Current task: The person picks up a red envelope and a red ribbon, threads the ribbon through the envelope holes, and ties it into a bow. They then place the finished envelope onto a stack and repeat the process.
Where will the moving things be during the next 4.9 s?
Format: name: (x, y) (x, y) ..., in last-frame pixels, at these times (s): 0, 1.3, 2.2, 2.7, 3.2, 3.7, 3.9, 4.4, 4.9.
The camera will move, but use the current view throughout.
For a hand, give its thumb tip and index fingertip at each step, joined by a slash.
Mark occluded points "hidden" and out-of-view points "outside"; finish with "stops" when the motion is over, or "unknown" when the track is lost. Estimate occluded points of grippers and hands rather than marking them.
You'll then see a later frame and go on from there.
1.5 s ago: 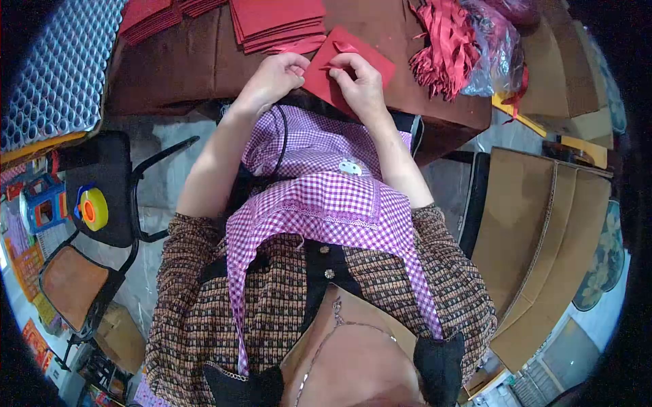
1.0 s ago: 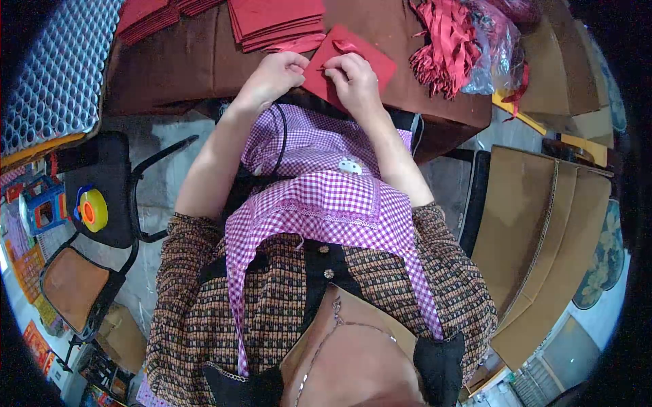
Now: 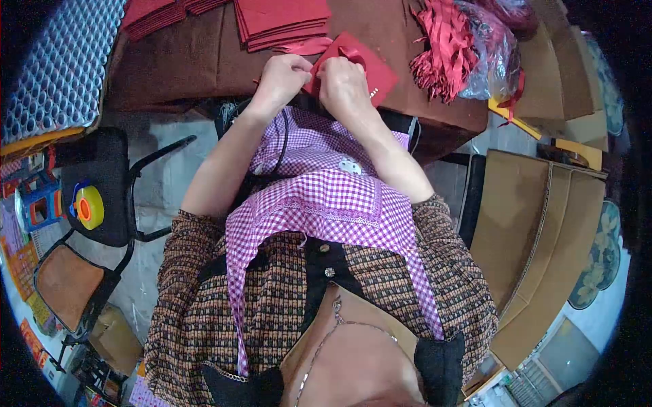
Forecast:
red paper envelope with gold logo: (351, 73) (353, 82) (382, 126) (389, 127) (387, 146) (378, 123) (387, 114) (374, 114) (370, 113)
red satin ribbon: (347, 52) (333, 42) (369, 120) (382, 125) (377, 102) (374, 87) (367, 82) (373, 81) (357, 90)
left hand: (307, 76)/(309, 70) (320, 70)/(319, 60) (350, 108)/(353, 98) (367, 99)/(376, 94) (353, 114)/(356, 107) (342, 92)/(344, 87) (340, 94)/(345, 91) (336, 90)/(344, 80) (330, 100)/(339, 95)
right hand: (322, 75)/(326, 73) (353, 60)/(344, 49) (371, 93)/(366, 90) (373, 99)/(366, 95) (403, 50)/(396, 49) (397, 83)/(393, 88) (400, 64)/(399, 73) (398, 73)/(392, 71) (372, 92)/(373, 87)

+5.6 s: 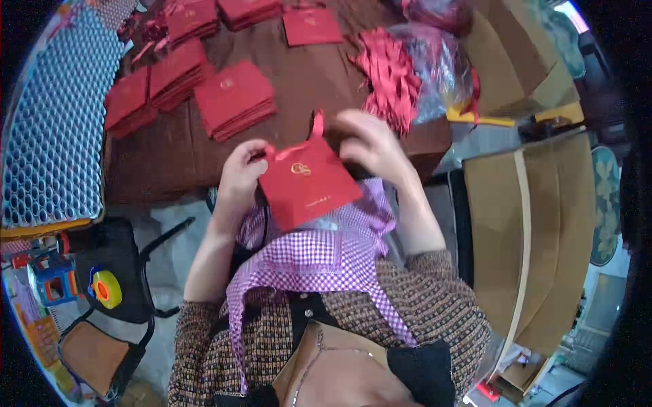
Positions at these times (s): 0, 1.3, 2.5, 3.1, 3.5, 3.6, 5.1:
red paper envelope with gold logo: (309, 182) (305, 24) (310, 31) (310, 31) (310, 31) (310, 31) hidden
red satin ribbon: (306, 140) (301, 5) hidden (298, 4) hidden hidden hidden
red paper envelope with gold logo: (233, 94) (233, 94) (238, 96) (246, 90) (310, 137) (312, 143) (314, 153)
red satin ribbon: hidden hidden hidden hidden (355, 72) (352, 80) (354, 98)
left hand: (265, 164)/(266, 144) (225, 155)/(231, 147) (232, 79)/(221, 73) (227, 71)/(224, 61) (286, 124)/(283, 112) (291, 129)/(290, 117) (297, 140)/(295, 125)
right hand: (340, 153)/(339, 123) (331, 39)/(315, 28) (362, 86)/(355, 78) (353, 51)/(349, 45) (325, 95)/(320, 91) (323, 106)/(318, 103) (305, 129)/(313, 128)

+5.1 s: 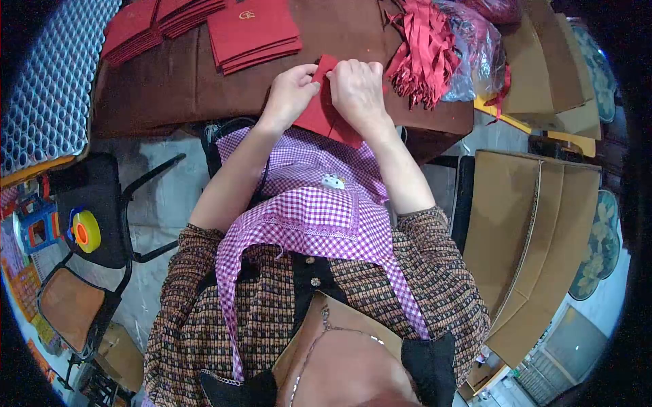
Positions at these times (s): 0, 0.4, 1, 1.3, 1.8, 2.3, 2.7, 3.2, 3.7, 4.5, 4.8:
red paper envelope with gold logo: (334, 104) (335, 108) (341, 110) (339, 113) (342, 112) (338, 110) (330, 101) (323, 95) (323, 95) (321, 96) (327, 93)
red satin ribbon: (394, 56) (385, 71) (378, 90) (368, 97) (334, 81) (325, 77) (323, 70) (331, 63) (333, 59) (319, 63) (324, 64)
left hand: (319, 85)/(318, 69) (320, 85)/(318, 68) (320, 81)/(327, 76) (320, 83)/(324, 80) (283, 62)/(289, 67) (264, 70)/(268, 67) (299, 97)/(288, 92) (289, 88)/(279, 86) (278, 92)/(285, 84) (282, 90)/(288, 83) (287, 93)/(292, 85)
right hand: (331, 75)/(341, 76) (327, 73)/(335, 77) (337, 69)/(326, 60) (333, 73)/(326, 65) (345, 72)/(339, 71) (340, 69)/(334, 67) (325, 61)/(318, 59) (389, 63)/(385, 53) (394, 42)/(387, 38) (338, 72)/(329, 64) (304, 92)/(311, 91)

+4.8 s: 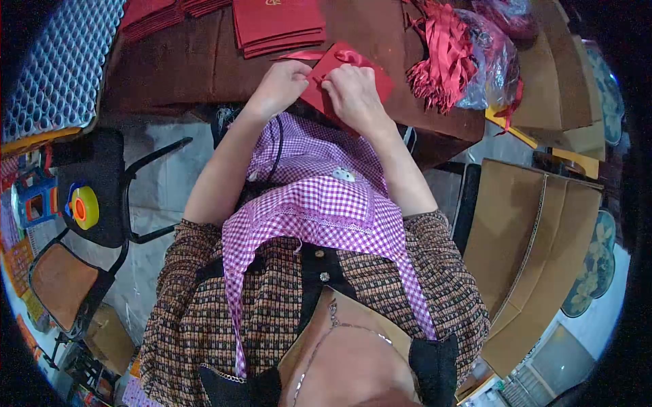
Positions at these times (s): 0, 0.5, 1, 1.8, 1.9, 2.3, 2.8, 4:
red paper envelope with gold logo: (346, 86) (349, 87) (349, 87) (351, 86) (351, 85) (347, 79) (350, 80) (361, 113)
red satin ribbon: (347, 57) (349, 57) (349, 56) (350, 56) (350, 56) (344, 58) (344, 58) (362, 111)
left hand: (306, 83)/(312, 75) (310, 81)/(315, 70) (314, 81)/(314, 78) (310, 83)/(312, 71) (311, 83)/(312, 71) (312, 84)/(314, 72) (314, 85)/(317, 73) (340, 91)/(343, 81)
right hand: (326, 83)/(332, 83) (329, 85)/(333, 84) (326, 85)/(330, 80) (328, 83)/(335, 81) (327, 83)/(334, 82) (326, 84)/(332, 85) (323, 88)/(328, 89) (355, 73)/(352, 71)

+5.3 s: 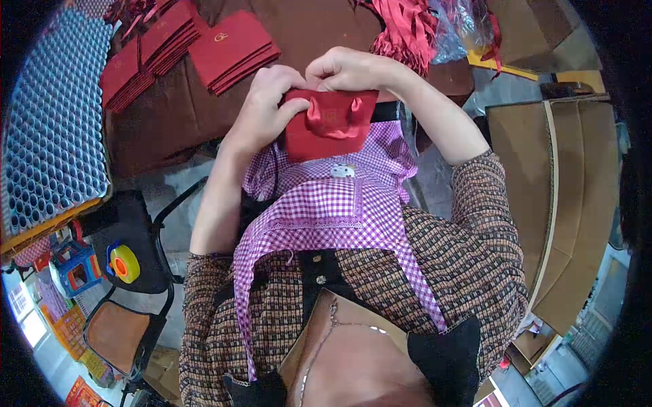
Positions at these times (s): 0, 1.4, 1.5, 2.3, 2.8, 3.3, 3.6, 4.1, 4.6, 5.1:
red paper envelope with gold logo: (329, 124) (321, 106) (312, 99) (314, 108) (324, 77) (308, 91) (309, 91) (309, 91) (308, 91) (302, 101)
red satin ribbon: (334, 127) (300, 78) (297, 79) (257, 59) (258, 93) (259, 120) (262, 129) (261, 131) (260, 140) hidden
left hand: (304, 101)/(307, 87) (281, 99)/(284, 98) (283, 99)/(281, 94) (273, 92)/(276, 82) (272, 83)/(272, 76) (275, 82)/(279, 78) (282, 83)/(284, 77) (278, 83)/(281, 77) (278, 82)/(279, 69) (280, 84)/(280, 79)
right hand: (322, 93)/(315, 91) (353, 35)/(350, 28) (352, 42)/(346, 37) (301, 94)/(293, 58) (347, 80)/(334, 67) (429, 54)/(419, 45) (415, 57)/(411, 47) (413, 54)/(412, 46) (332, 53)/(324, 45) (295, 77)/(296, 73)

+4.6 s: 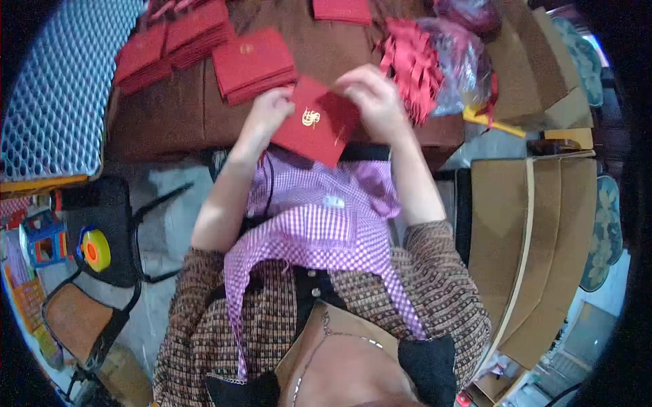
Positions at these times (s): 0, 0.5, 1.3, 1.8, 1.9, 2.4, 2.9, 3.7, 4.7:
right hand: (351, 92)/(345, 83) (309, 106)/(310, 102) (310, 106)/(312, 102) (310, 103)/(312, 100) (308, 103)/(310, 100) (309, 105)/(311, 101) (317, 103)/(317, 99) (315, 106)/(316, 101) (308, 102)/(307, 99)

